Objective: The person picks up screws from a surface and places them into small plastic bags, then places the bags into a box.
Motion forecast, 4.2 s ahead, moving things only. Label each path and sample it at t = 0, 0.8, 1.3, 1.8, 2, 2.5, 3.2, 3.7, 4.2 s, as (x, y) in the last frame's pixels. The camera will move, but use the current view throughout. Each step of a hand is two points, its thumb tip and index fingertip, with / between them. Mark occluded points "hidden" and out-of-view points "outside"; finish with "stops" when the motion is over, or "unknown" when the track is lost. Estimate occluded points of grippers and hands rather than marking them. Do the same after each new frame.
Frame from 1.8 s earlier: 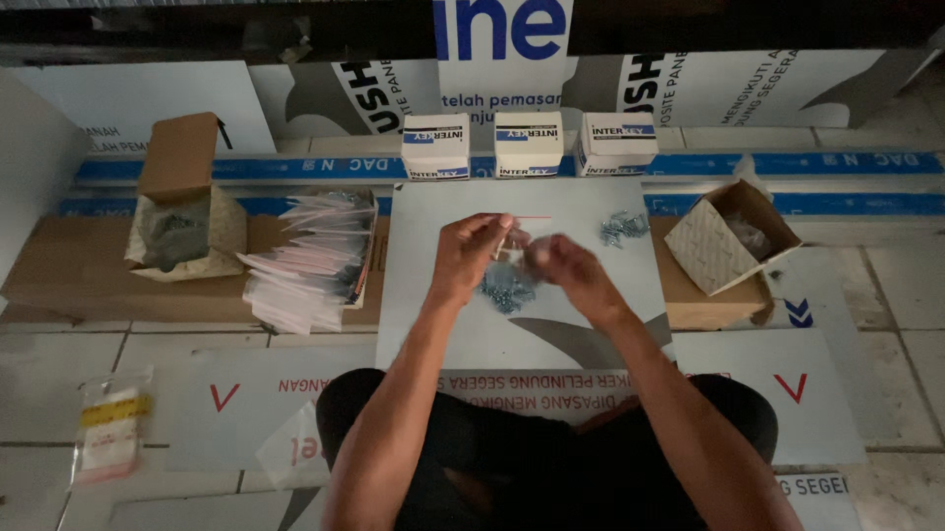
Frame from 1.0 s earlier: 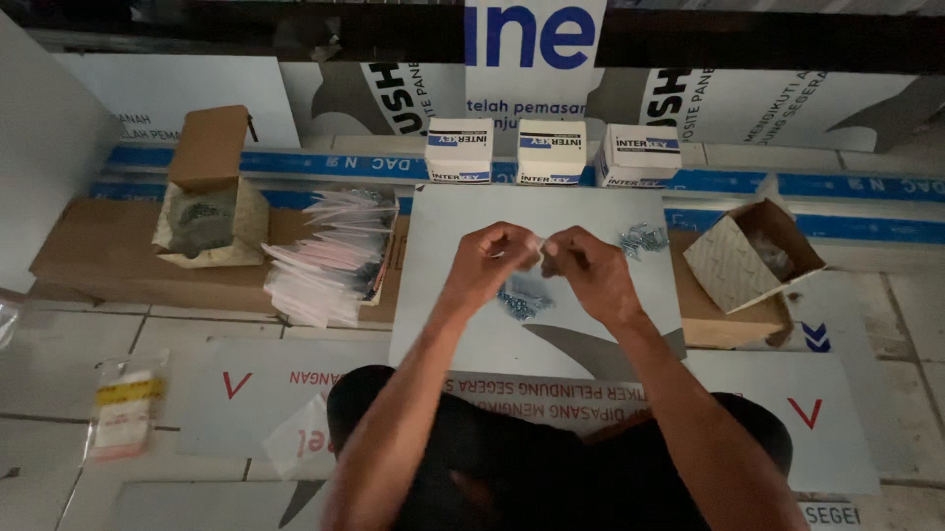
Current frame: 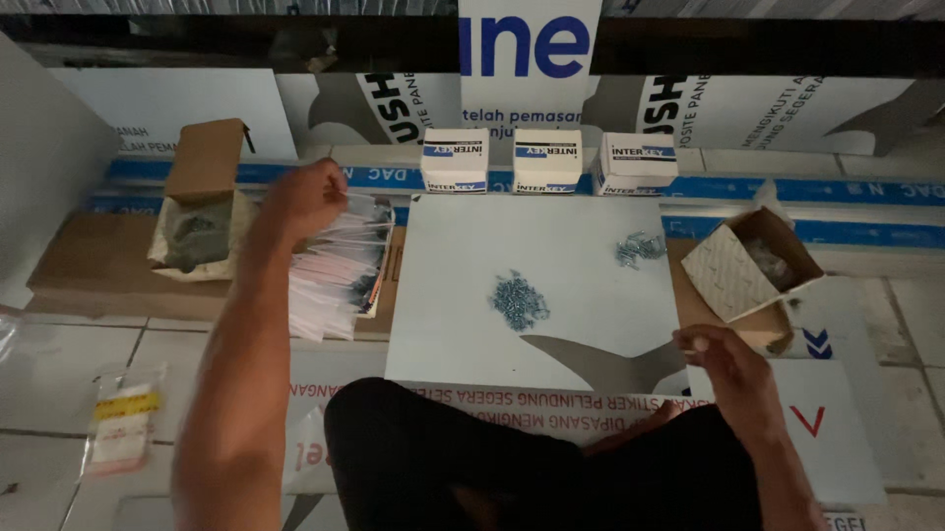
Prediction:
empty clear zip bag: (307, 450) (307, 450) (303, 444) (290, 455) (287, 457) (257, 424) (475, 332) (494, 319) (482, 334)
left hand: (341, 204)/(344, 195) (269, 164)/(287, 152) (316, 445)/(314, 408) (325, 442)/(312, 415) (323, 443)/(312, 420) (246, 418)/(221, 412) (459, 325)/(445, 324) (498, 306)/(474, 255) (493, 289)/(495, 309)
right hand: (699, 340)/(683, 336) (690, 339)/(675, 334) (686, 339)/(672, 332) (683, 341)/(674, 333) (683, 340)/(670, 336) (680, 341)/(668, 336) (476, 341)/(481, 334) (501, 315)/(493, 295) (509, 302)/(512, 315)

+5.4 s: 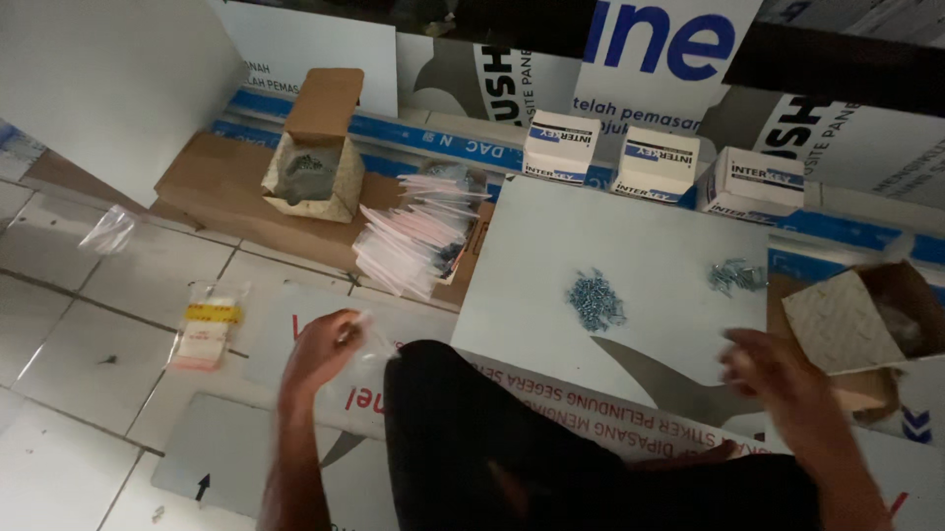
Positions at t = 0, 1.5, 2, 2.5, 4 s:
clear packet with yellow label: (208, 327) hidden hidden hidden (624, 354)
stack of empty zip bags: (204, 336) hidden hidden hidden (612, 354)
right hand: (739, 357)/(723, 339) (843, 412)/(824, 401) (830, 398)/(813, 389) (785, 383)/(771, 373) (663, 347)/(676, 336)

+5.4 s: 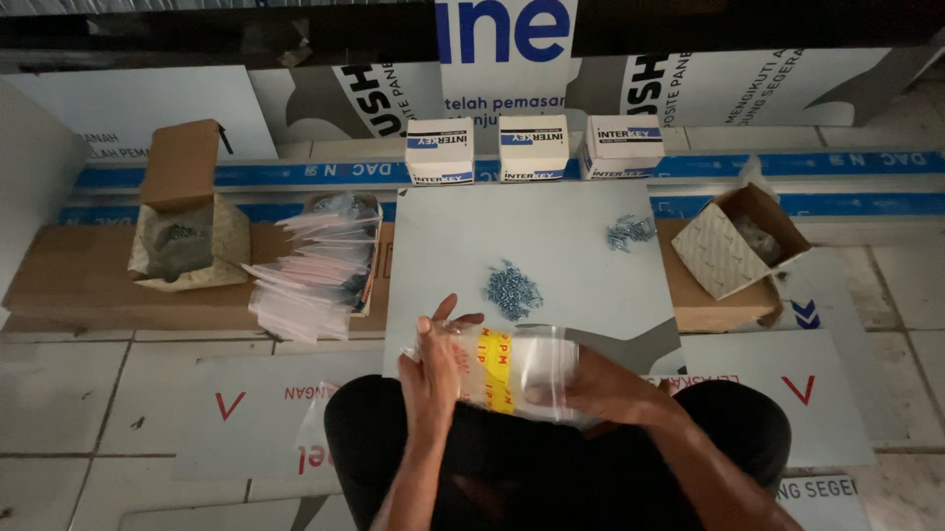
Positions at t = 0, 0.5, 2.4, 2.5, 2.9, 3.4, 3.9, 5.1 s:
clear packet with yellow label: (502, 370) (503, 356) hidden (213, 488) stops
stack of empty zip bags: (498, 370) (522, 353) (486, 277) (482, 269) (426, 237) (409, 270) (410, 270) (418, 271)
left hand: (419, 322)/(455, 298) (424, 331)/(476, 313) unknown
right hand: (527, 396)/(513, 373) (541, 367)/(537, 363) (487, 286)/(489, 274) (481, 278)/(482, 262) (464, 249)/(429, 219) (396, 320)/(404, 260) (420, 293)/(424, 273) (539, 287)/(536, 277)

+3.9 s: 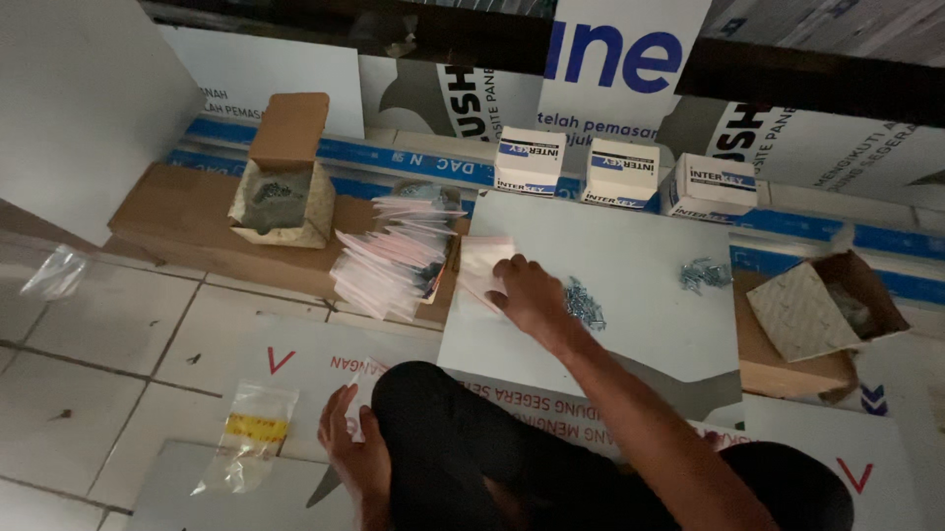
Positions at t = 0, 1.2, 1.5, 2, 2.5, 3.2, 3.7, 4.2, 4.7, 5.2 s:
empty clear zip bag: hidden (572, 312) (593, 317) (584, 331) (582, 331) (569, 351) (589, 311) (610, 315) (587, 323) (596, 320)
left hand: (363, 411)/(353, 389) (558, 309)/(553, 286) (584, 317)/(574, 325) (608, 316)/(565, 336) (607, 320)/(571, 336) (580, 326)/(586, 318) (604, 336)/(592, 321) (590, 325)/(593, 316) (590, 326)/(582, 316) (590, 334)/(593, 321)
right hand: (490, 293)/(496, 275) (626, 310)/(623, 300) (646, 306)/(656, 283) (593, 343)/(593, 321) (590, 348)/(580, 332) (599, 351)/(589, 349) (592, 348)/(597, 342) (600, 333)/(594, 331) (594, 332)/(587, 332) (593, 335)/(595, 335)

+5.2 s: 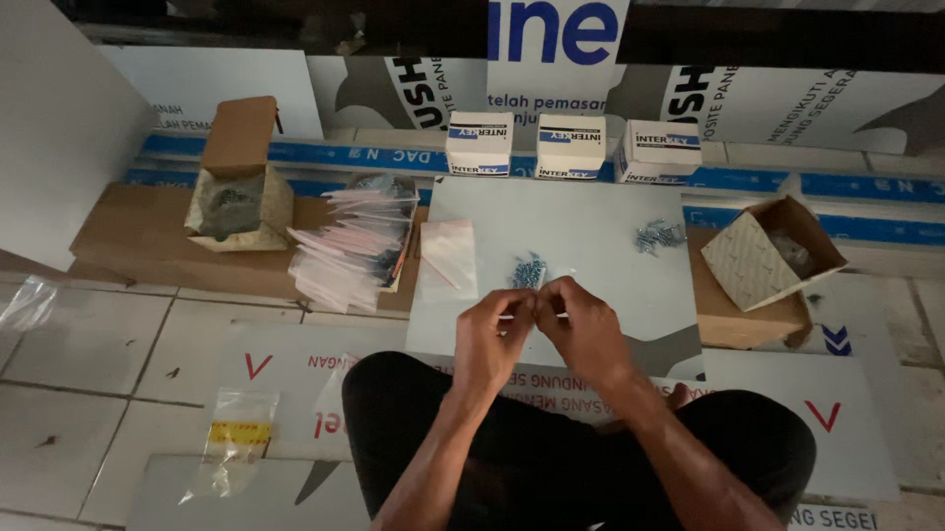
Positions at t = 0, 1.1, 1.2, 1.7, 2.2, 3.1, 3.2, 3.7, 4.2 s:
empty clear zip bag: (539, 288) (529, 285) (530, 282) (526, 289) (541, 288) (531, 313) (530, 314) (528, 325) (517, 339)
left hand: (530, 301)/(533, 289) (524, 294)/(526, 288) (524, 295)/(526, 290) (515, 288)/(515, 282) (533, 284)/(537, 254) (556, 329)/(544, 282) (556, 328)/(543, 291) (535, 334)/(537, 301) (528, 355)/(520, 309)
right hand: (540, 303)/(543, 304) (530, 299)/(536, 293) (533, 299)/(535, 294) (541, 289)/(545, 291) (547, 281)/(550, 303) (549, 305)/(549, 314) (550, 305)/(551, 311) (536, 319)/(524, 307) (506, 339)/(504, 322)

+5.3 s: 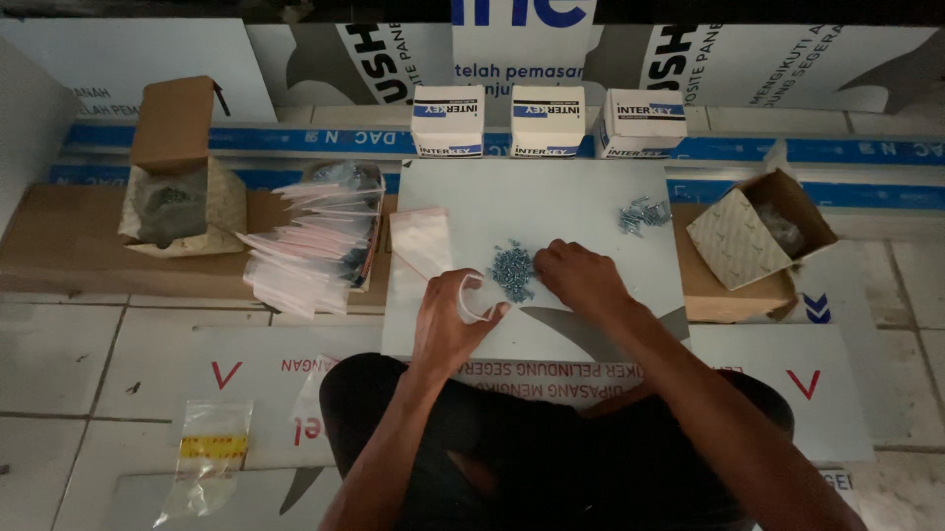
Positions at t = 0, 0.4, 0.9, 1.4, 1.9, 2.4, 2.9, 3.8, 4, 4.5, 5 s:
empty clear zip bag: (478, 298) (475, 300) (454, 308) (442, 309) (450, 312) (482, 300) (446, 309) (451, 313) (463, 315) (484, 307) (434, 287)
left hand: (506, 306)/(480, 278) (501, 307)/(477, 284) (485, 312)/(461, 288) (476, 310)/(446, 285) (482, 314)/(455, 286) (505, 311)/(482, 281) (483, 310)/(454, 286) (486, 314)/(456, 291) (494, 317)/(468, 292) (509, 314)/(485, 285) (472, 292)/(457, 259)
right hand: (542, 274)/(540, 266) (552, 262)/(550, 255) (645, 205)/(642, 202) (655, 170)/(644, 153) (545, 246)/(547, 246) (487, 274)/(487, 263) (635, 189)/(629, 184) (576, 245)/(574, 245) (548, 286)/(557, 277) (521, 277)/(516, 266) (566, 267)/(564, 261)

